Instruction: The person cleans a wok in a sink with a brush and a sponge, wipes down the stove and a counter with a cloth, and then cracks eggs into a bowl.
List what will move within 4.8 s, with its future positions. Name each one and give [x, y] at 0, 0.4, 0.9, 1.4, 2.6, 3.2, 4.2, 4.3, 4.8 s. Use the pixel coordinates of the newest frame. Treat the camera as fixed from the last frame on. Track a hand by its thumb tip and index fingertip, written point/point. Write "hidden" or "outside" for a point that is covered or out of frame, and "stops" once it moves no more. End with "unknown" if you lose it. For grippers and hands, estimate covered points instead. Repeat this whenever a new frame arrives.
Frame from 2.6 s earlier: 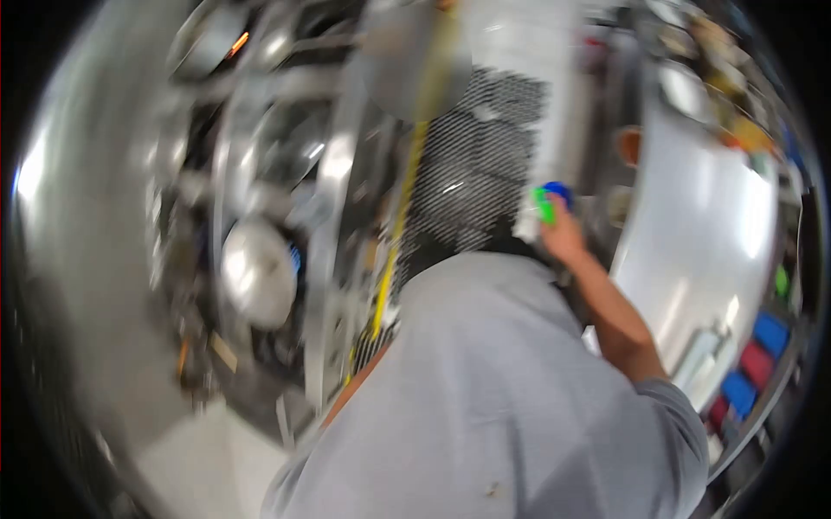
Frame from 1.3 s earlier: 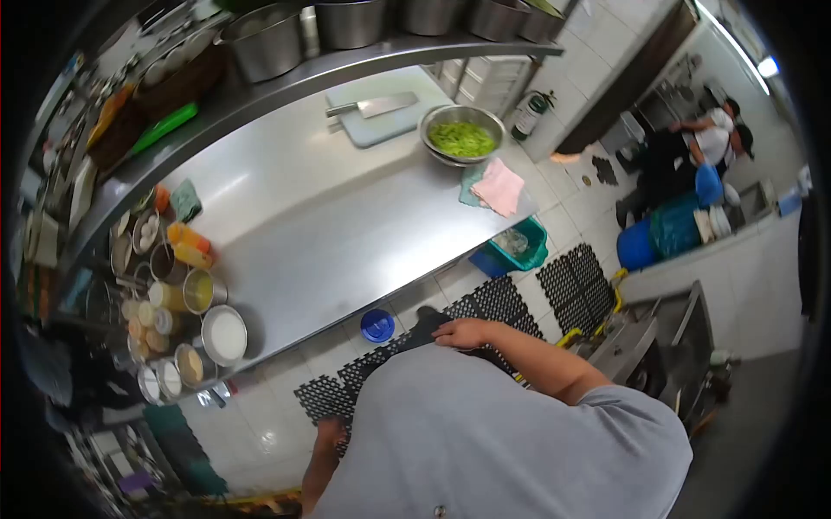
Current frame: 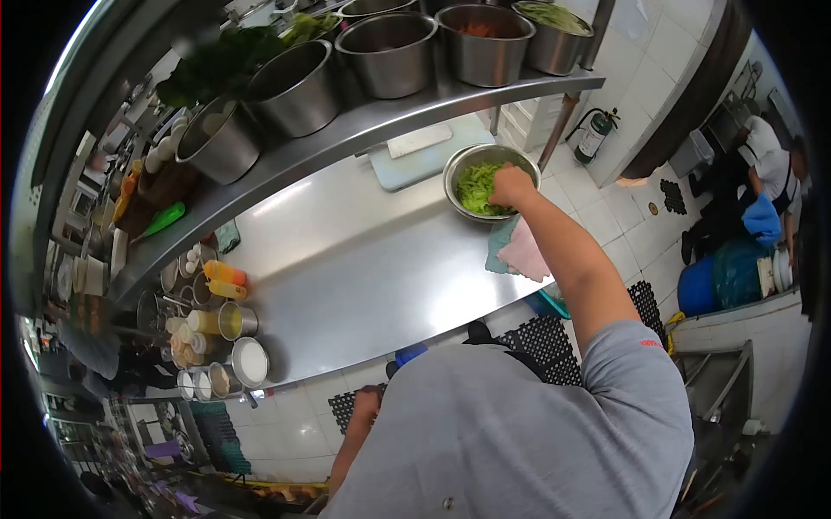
left hand: [378, 389]/[380, 395] [382, 403]/[380, 403] [379, 396]/[379, 392] [382, 378]/[380, 377] [389, 387]/[386, 386] [387, 386]/[379, 385] [385, 386]/[369, 380] [385, 384]/[369, 373] [379, 384]/[370, 373]
right hand: [497, 195]/[503, 182] [506, 170]/[506, 165] [543, 204]/[546, 205] [472, 259]/[483, 240] stops

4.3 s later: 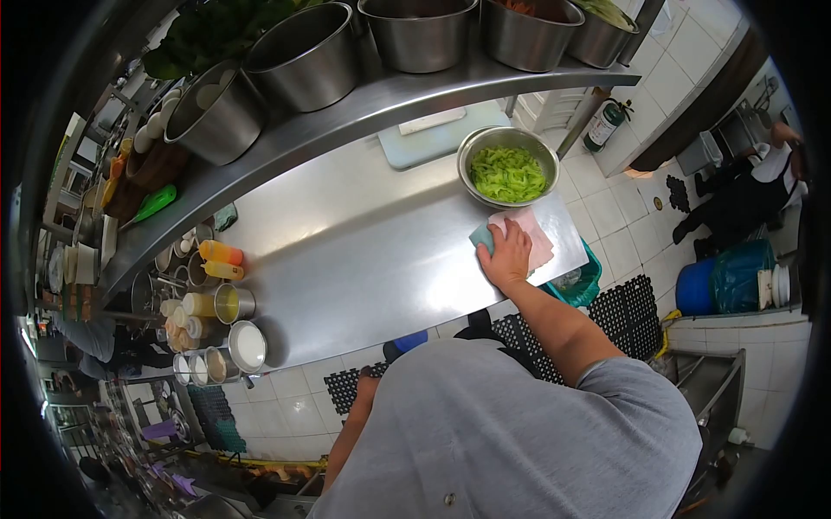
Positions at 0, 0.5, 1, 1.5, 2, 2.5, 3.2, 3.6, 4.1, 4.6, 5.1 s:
left hand: [385, 368]/[369, 357] [380, 369]/[371, 357] [389, 375]/[382, 368] [390, 374]/[382, 369] [391, 373]/[387, 372] [393, 372]/[388, 371] [391, 378]/[389, 376] stops

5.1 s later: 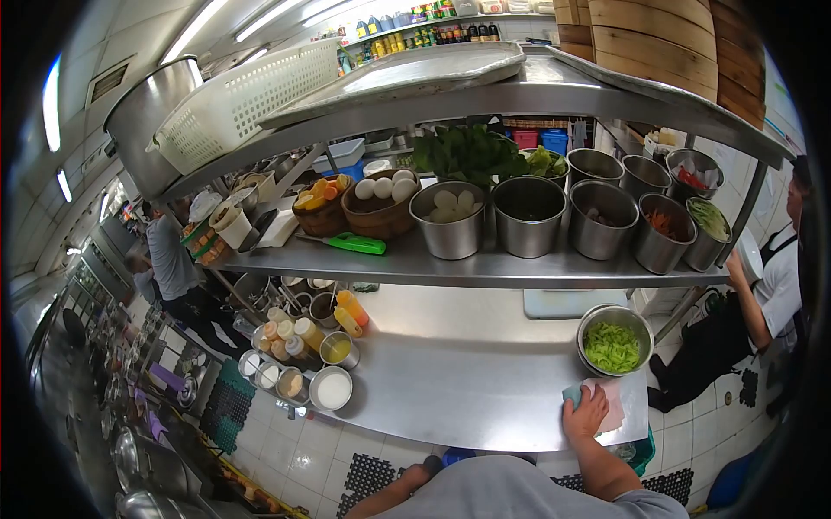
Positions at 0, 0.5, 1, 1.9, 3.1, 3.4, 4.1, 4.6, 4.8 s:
pink and teal cleaning cloths: [595, 405] [595, 405] [595, 405] [595, 405] [537, 410] [537, 412] [538, 408] stops
left hand: [430, 479]/[428, 477] [431, 478]/[428, 476] [433, 479]/[430, 474] [440, 476]/[435, 472] outside outside outside stops
right hand: [570, 403]/[586, 388] [570, 402]/[586, 387] [571, 402]/[586, 387] [570, 401]/[585, 387] [520, 447]/[518, 424] stops

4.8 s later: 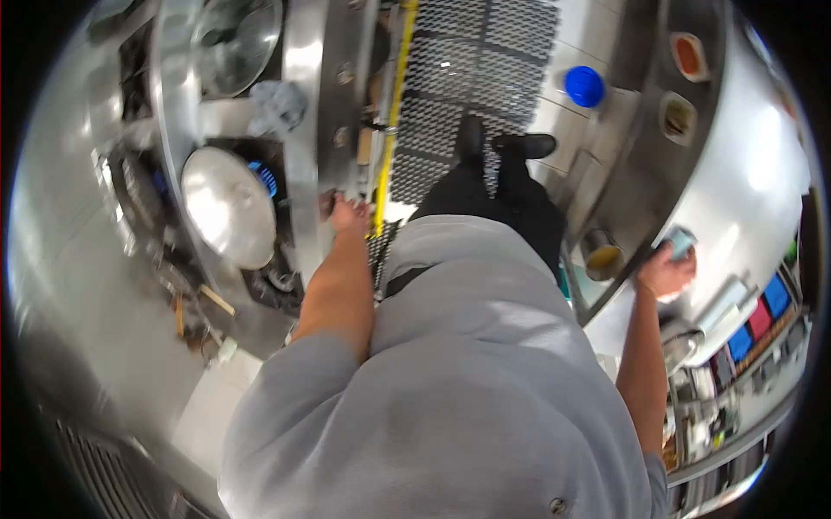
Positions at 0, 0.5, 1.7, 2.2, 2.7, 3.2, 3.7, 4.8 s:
pink and teal cleaning cloths: [677, 256] [676, 257] [728, 196] [727, 185] hidden hidden hidden hidden
stove burner knob: [331, 201] [341, 138] hidden hidden hidden hidden hidden hidden
left hand: [335, 194]/[345, 196] [456, 151]/[446, 150] outside [674, 72]/[667, 60] [488, 265]/[492, 258] [471, 309]/[476, 299] [363, 373]/[373, 372] [217, 349]/[216, 346]
right hand: [671, 241]/[692, 248] [680, 248]/[701, 252] [754, 167]/[768, 178] [545, 230]/[539, 232] [447, 251]/[440, 243] [402, 318]/[406, 303] [345, 372]/[343, 359] [296, 368]/[302, 358]

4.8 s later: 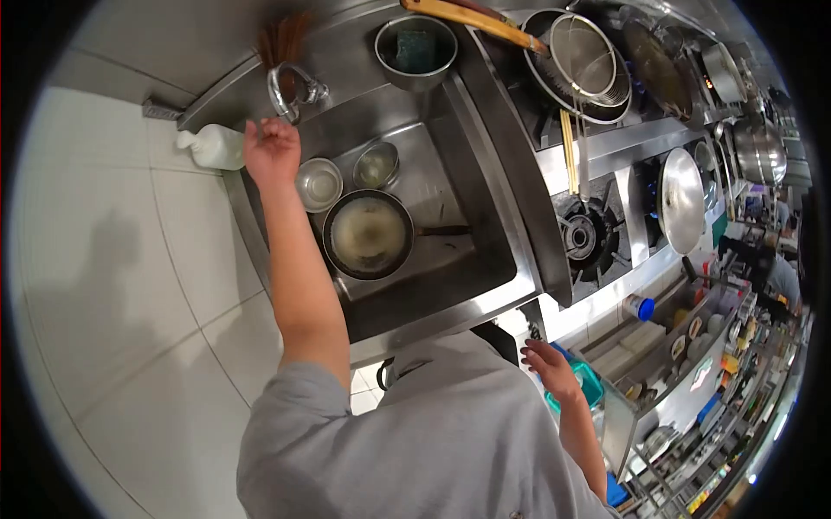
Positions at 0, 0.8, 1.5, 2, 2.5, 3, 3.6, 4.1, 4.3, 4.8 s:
small steel bowl: [375, 165] [376, 164] [335, 165] [355, 158] [343, 164] [425, 251] [460, 230] [486, 272] [499, 279] [512, 311]
left hand: [262, 121]/[275, 116] [380, 180]/[376, 180] [348, 179]/[343, 175] [344, 160]/[339, 161] [336, 166]/[330, 168] [416, 244]/[410, 241] [338, 163]/[337, 162] [298, 113]/[295, 96] [289, 151]/[314, 121] [377, 274]/[382, 261]
right hand: [529, 352]/[526, 344] [510, 409]/[516, 401] [523, 385]/[529, 378] [515, 394]/[519, 388] [519, 397]/[524, 391] [486, 323]/[491, 293] [490, 269]/[485, 272] [509, 302]/[504, 309] [520, 307]/[511, 316] [532, 330]/[519, 327]

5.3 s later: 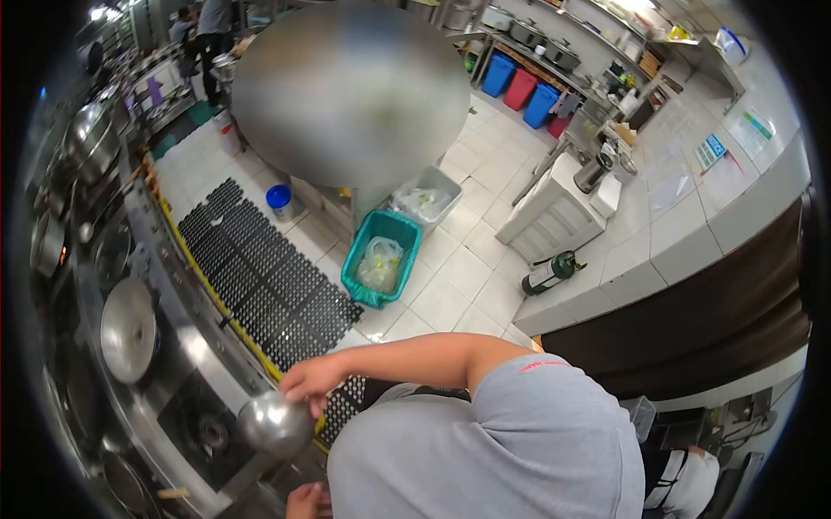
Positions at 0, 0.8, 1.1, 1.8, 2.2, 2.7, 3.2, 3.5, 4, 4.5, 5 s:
small steel bowl: [275, 423] [412, 303] [315, 181] [318, 105] [318, 105] [305, 116] [336, 304] [367, 313] [416, 408] [580, 514] outside
left hand: [316, 481]/[325, 485] [313, 336]/[307, 339] [271, 293]/[269, 298] [219, 258]/[218, 264] [217, 209]/[216, 214] [239, 159]/[236, 161] [296, 179]/[293, 180] [337, 263]/[339, 261] [423, 314]/[418, 308] [537, 372]/[532, 367] [568, 390]/[564, 388]
right hand: [291, 398]/[289, 404] [421, 302]/[424, 303] [321, 173]/[323, 173] [293, 124]/[297, 118] [276, 100]/[290, 90] [283, 124]/[292, 126] [328, 306]/[324, 298] [342, 307]/[344, 314] [401, 400]/[394, 402] [559, 506]/[556, 513] outside

